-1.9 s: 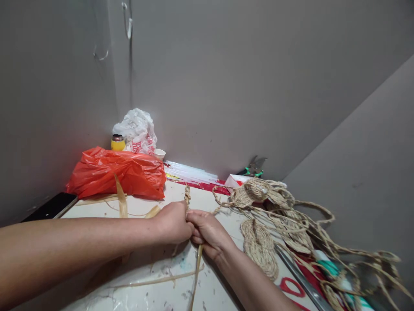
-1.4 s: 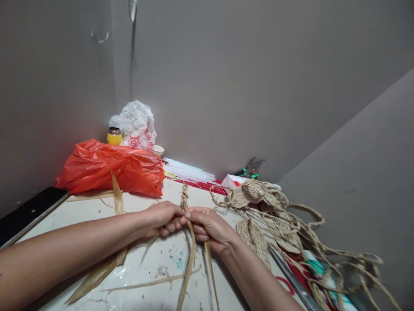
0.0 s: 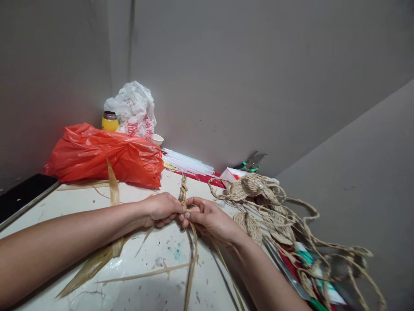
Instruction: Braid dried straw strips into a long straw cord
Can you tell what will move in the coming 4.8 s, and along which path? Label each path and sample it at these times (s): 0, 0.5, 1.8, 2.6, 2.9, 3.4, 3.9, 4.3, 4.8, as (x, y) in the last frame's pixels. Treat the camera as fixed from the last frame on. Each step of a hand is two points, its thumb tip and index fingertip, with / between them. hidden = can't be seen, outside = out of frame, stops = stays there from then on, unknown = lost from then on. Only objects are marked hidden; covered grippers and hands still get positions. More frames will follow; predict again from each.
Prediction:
left hand: (188, 211)/(187, 224) (184, 212)/(180, 218) (184, 214)/(180, 218) (183, 224)/(185, 227) (176, 203)/(180, 208) (182, 214)/(179, 225) (177, 217)/(174, 223) (182, 215)/(173, 220) (189, 215)/(177, 217)
right hand: (183, 215)/(185, 208) (188, 217)/(197, 226) (181, 207)/(191, 225) (178, 210)/(188, 222) (180, 210)/(180, 217) (180, 217)/(182, 228) (179, 225)/(184, 235) (170, 245)/(173, 256) (181, 204)/(187, 226)

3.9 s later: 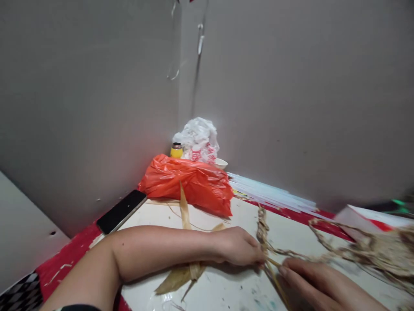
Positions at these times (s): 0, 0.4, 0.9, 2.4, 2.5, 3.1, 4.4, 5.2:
braided straw cord with loose ends: (263, 237) (265, 237) (271, 234) (268, 238) stops
left hand: (262, 258)/(259, 265) (272, 257)/(259, 258) (286, 259)/(266, 257) (262, 248)/(259, 260) (263, 250)/(259, 263) (273, 260)/(262, 267) (265, 262)/(260, 268) (263, 237)/(262, 243)
right hand: (269, 270)/(280, 288) (260, 291)/(266, 309) (269, 241)/(282, 274) (266, 260)/(276, 273) (264, 263)/(281, 280) (279, 268)/(292, 291) (263, 252)/(275, 272) (267, 252)/(270, 262)

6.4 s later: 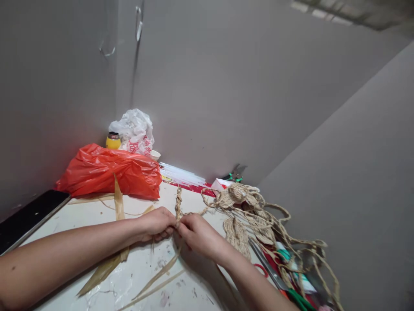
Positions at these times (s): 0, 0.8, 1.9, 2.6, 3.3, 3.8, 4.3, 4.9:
left hand: (180, 225)/(172, 228) (182, 231)/(173, 226) (174, 244)/(174, 249) (181, 227)/(178, 233) (182, 230)/(173, 236) (186, 232)/(178, 235) (183, 237)/(177, 239) (174, 247)/(170, 251)
right hand: (181, 227)/(183, 240) (177, 216)/(180, 230) (177, 225)/(183, 237) (180, 229)/(180, 235) (183, 233)/(185, 246) (177, 247)/(183, 268) (179, 228)/(183, 245) (178, 232)/(187, 246)

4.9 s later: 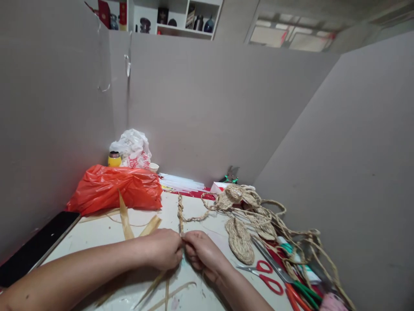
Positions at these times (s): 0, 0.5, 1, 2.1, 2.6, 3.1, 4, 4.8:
wide dried straw strip: (127, 231) (127, 231) (127, 231) (113, 225) (117, 217) (175, 236) (184, 277) (166, 275)
left hand: (180, 252)/(177, 257) (188, 223)/(182, 237) (189, 235)/(179, 240) unknown
right hand: (182, 237)/(191, 250) (181, 235)/(185, 246) (180, 237)/(184, 249) (122, 230)/(117, 232) (137, 201)/(137, 204) (172, 228)/(179, 231) (178, 241)/(182, 250) (176, 241)/(180, 252)

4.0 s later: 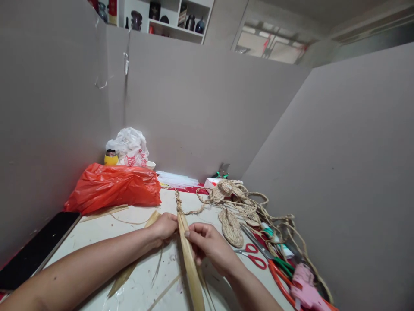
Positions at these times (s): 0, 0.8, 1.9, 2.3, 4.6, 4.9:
wide dried straw strip: (190, 262) (172, 263) (170, 259) (167, 270) (143, 185) (109, 199)
left hand: (183, 226)/(184, 230) (182, 221)/(182, 226) stops
right hand: (182, 231)/(186, 239) (180, 232)/(184, 241) (180, 232)/(185, 242) (181, 239)/(186, 247) (148, 170)/(151, 183) (175, 184)/(174, 193)

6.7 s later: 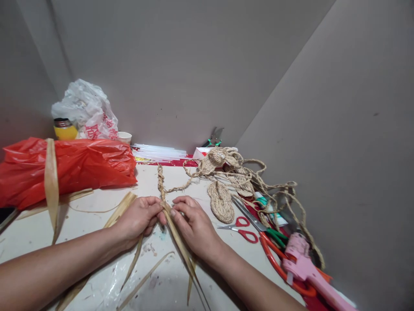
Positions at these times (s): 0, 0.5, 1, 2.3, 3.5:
right hand: (173, 210)/(170, 216) (172, 210)/(167, 203) (175, 208)/(169, 208) (176, 208)/(176, 214) (162, 216)/(162, 230)

